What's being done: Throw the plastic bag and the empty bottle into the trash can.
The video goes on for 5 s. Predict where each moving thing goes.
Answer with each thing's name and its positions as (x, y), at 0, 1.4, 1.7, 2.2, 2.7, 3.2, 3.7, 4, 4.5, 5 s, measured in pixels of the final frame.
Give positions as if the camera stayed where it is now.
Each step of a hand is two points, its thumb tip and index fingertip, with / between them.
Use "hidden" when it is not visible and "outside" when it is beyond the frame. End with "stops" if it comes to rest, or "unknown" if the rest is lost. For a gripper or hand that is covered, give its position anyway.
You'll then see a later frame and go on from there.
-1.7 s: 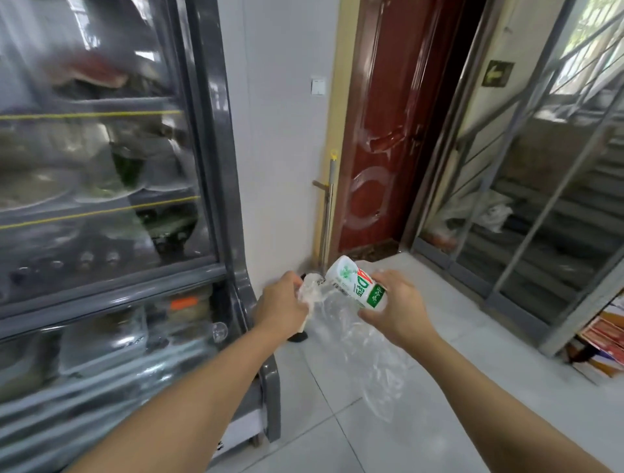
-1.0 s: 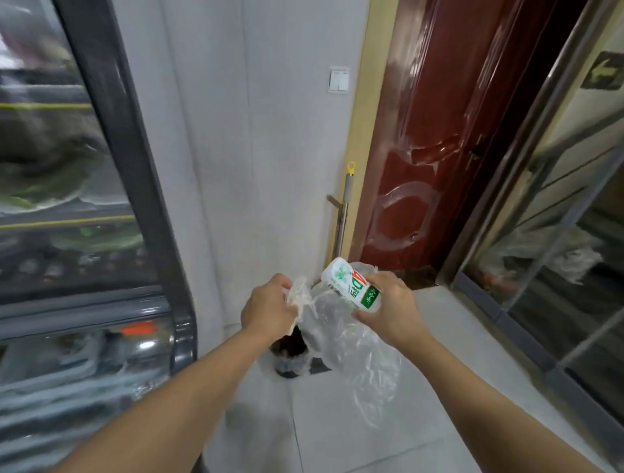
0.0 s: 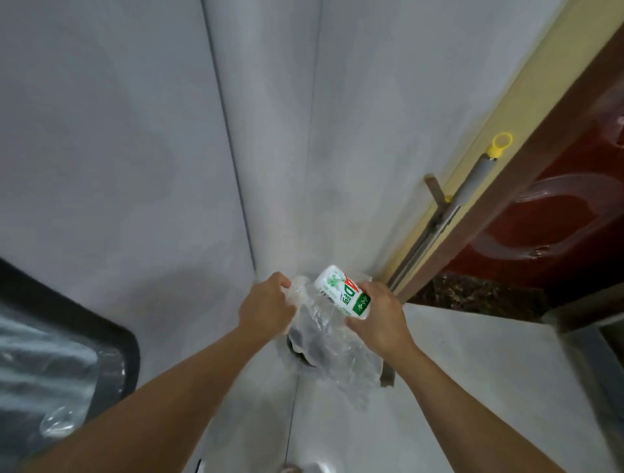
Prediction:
clear plastic bag: (333, 341) (315, 349) (320, 348) (322, 351) (315, 350) (318, 348) (317, 348) (317, 348) (317, 348) hidden
white drink bottle with green label: (344, 293) (313, 327) (319, 325) (318, 326) (315, 336) (316, 334) (325, 333) (325, 333) hidden hidden
left hand: (290, 301)/(288, 285) (303, 337)/(297, 330) (309, 336)/(302, 328) (308, 339)/(307, 334) (304, 343)/(302, 340) (311, 344)/(305, 335) (316, 332)/(307, 321) (329, 327)/(313, 314) (318, 374)/(285, 353) outside
right hand: (346, 316)/(351, 290) (313, 340)/(319, 320) (327, 342)/(328, 320) (330, 336)/(333, 321) (321, 345)/(316, 334) (323, 346)/(320, 333) (343, 332)/(336, 310) (354, 324)/(345, 299) (343, 355)/(329, 310) outside

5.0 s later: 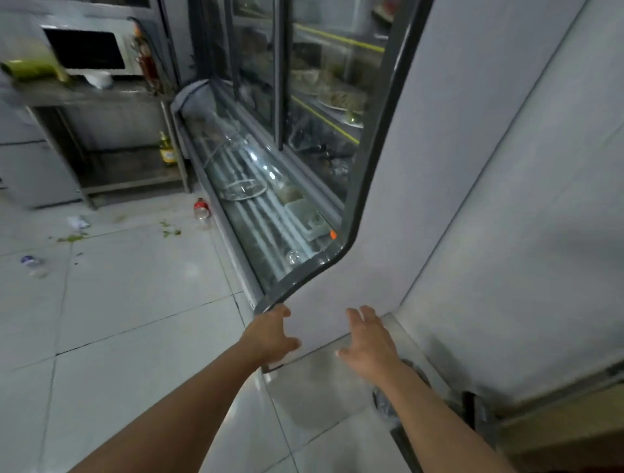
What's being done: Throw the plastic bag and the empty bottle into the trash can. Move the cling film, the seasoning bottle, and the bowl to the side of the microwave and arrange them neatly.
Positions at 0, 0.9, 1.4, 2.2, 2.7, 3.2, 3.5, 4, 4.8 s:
left hand: (302, 339)/(290, 309) (3, 226)/outside outside outside (8, 32)/outside (20, 31)/(13, 26) (15, 33)/(9, 29) (17, 41)/(10, 39) (9, 46)/outside
right hand: (334, 345)/(347, 303) (73, 222)/(85, 183) (37, 121)/(54, 94) (16, 49)/(35, 31) (40, 37)/(52, 22) (46, 36)/(59, 24) (37, 35)/(50, 25) (36, 42)/(47, 33) (22, 45)/(29, 37)

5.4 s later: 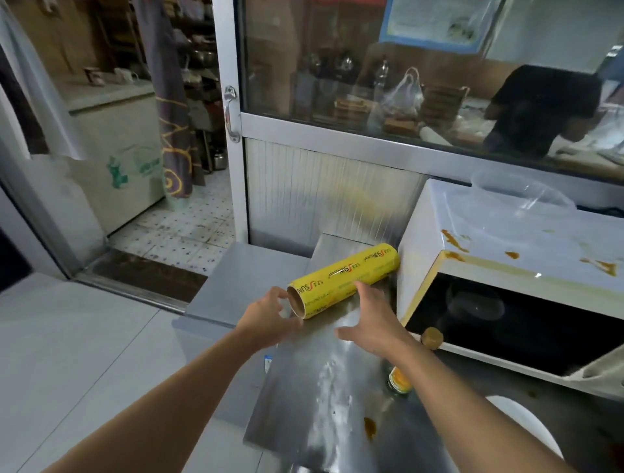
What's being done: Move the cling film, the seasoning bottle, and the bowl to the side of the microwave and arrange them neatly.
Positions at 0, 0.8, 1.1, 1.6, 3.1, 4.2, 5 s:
yellow cling film roll: (343, 280) (344, 281) (343, 279) (344, 256) (353, 250) (352, 249) (384, 207)
left hand: (301, 319)/(288, 296) (291, 293)/(297, 279) (284, 285)/(297, 278) (295, 254)/(305, 255) (353, 186)/(350, 196) (369, 241)/(353, 200) (402, 194)/(389, 161)
right hand: (330, 328)/(356, 276) (327, 309)/(334, 263) (326, 307)/(333, 261) (315, 278)/(332, 236) (348, 231)/(374, 203) (359, 220)/(374, 186) (394, 174)/(408, 148)

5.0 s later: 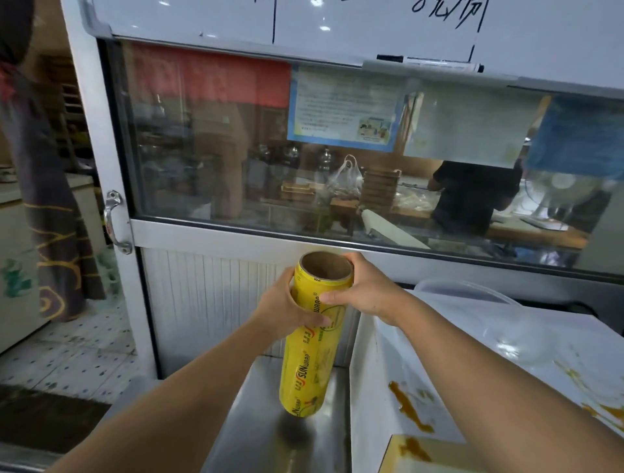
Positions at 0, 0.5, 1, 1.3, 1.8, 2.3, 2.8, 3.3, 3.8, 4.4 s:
yellow cling film roll: (314, 336) (321, 316) (332, 322) (336, 330) (338, 330) (339, 328) (340, 334) (353, 336) stops
left hand: (331, 325)/(313, 275) (336, 304)/(319, 265) (348, 309)/(328, 272) (353, 317)/(334, 278) (355, 316)/(334, 278) (350, 323)/(318, 276) (338, 331)/(299, 277) (342, 407)/(295, 310) outside/(316, 412) outside
right hand: (316, 299)/(333, 258) (324, 281)/(344, 244) (337, 288)/(348, 264) (343, 293)/(352, 272) (347, 292)/(357, 275) (346, 293)/(366, 257) (346, 313)/(372, 261) (367, 407)/(409, 319) outside/(481, 415) outside

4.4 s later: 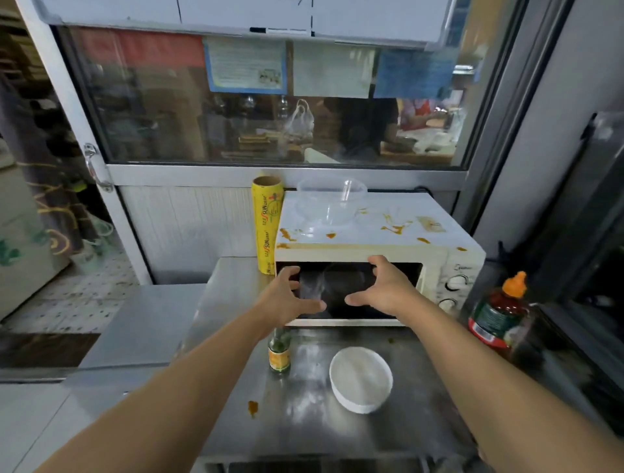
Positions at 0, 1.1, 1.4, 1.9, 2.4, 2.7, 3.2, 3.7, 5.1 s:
red sauce bottle with orange cap: (497, 316) (497, 316) (498, 330) (492, 327) (466, 302) (420, 270) (319, 239) (323, 263) (208, 238)
small glass bottle with yellow label: (279, 351) (279, 351) (279, 351) (279, 351) (279, 351) (279, 351) (279, 351) (277, 344) (157, 287)
left hand: (326, 304)/(299, 266) (455, 334)/(428, 296) (444, 328)/(425, 294) (433, 327)/(413, 291) (408, 315)/(386, 275) (361, 290)/(336, 248) (277, 305)/(253, 269) (293, 326)/(276, 295) (160, 267)/(150, 262)
right hand: (343, 299)/(368, 256) (482, 330)/(536, 310) (472, 323)/(521, 308) (469, 315)/(512, 308) (442, 290)/(484, 273) (397, 257)/(436, 235) (293, 225)/(337, 201) (306, 253)/(343, 234) (190, 228)/(230, 206)

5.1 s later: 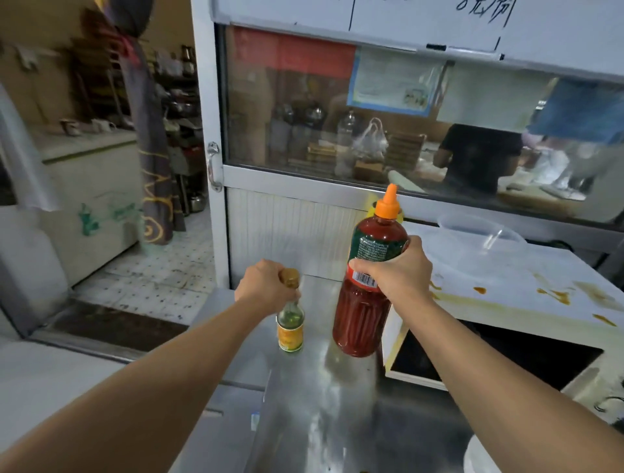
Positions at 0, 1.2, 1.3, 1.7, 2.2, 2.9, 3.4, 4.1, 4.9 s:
red sauce bottle with orange cap: (369, 276) (336, 249) (337, 251) (336, 256) (338, 257) (340, 257) stops
small glass bottle with yellow label: (290, 316) (290, 271) (290, 271) (292, 270) (292, 277) (295, 280) (298, 277) (300, 276) (314, 262)
left hand: (299, 295)/(289, 287) (292, 258)/(288, 254) (293, 259)/(288, 255) (295, 258)/(289, 253) (296, 265)/(290, 259) (300, 269)/(295, 263) (303, 266)/(299, 259) (305, 263)/(301, 257) (319, 248)/(316, 245)
right hand: (349, 260)/(389, 241) (321, 239)/(348, 231) (323, 242)/(348, 233) (323, 245)/(350, 237) (334, 249)/(352, 244) (321, 286)/(344, 286) (326, 283)/(346, 287) (327, 286)/(346, 284) (331, 285)/(348, 277)

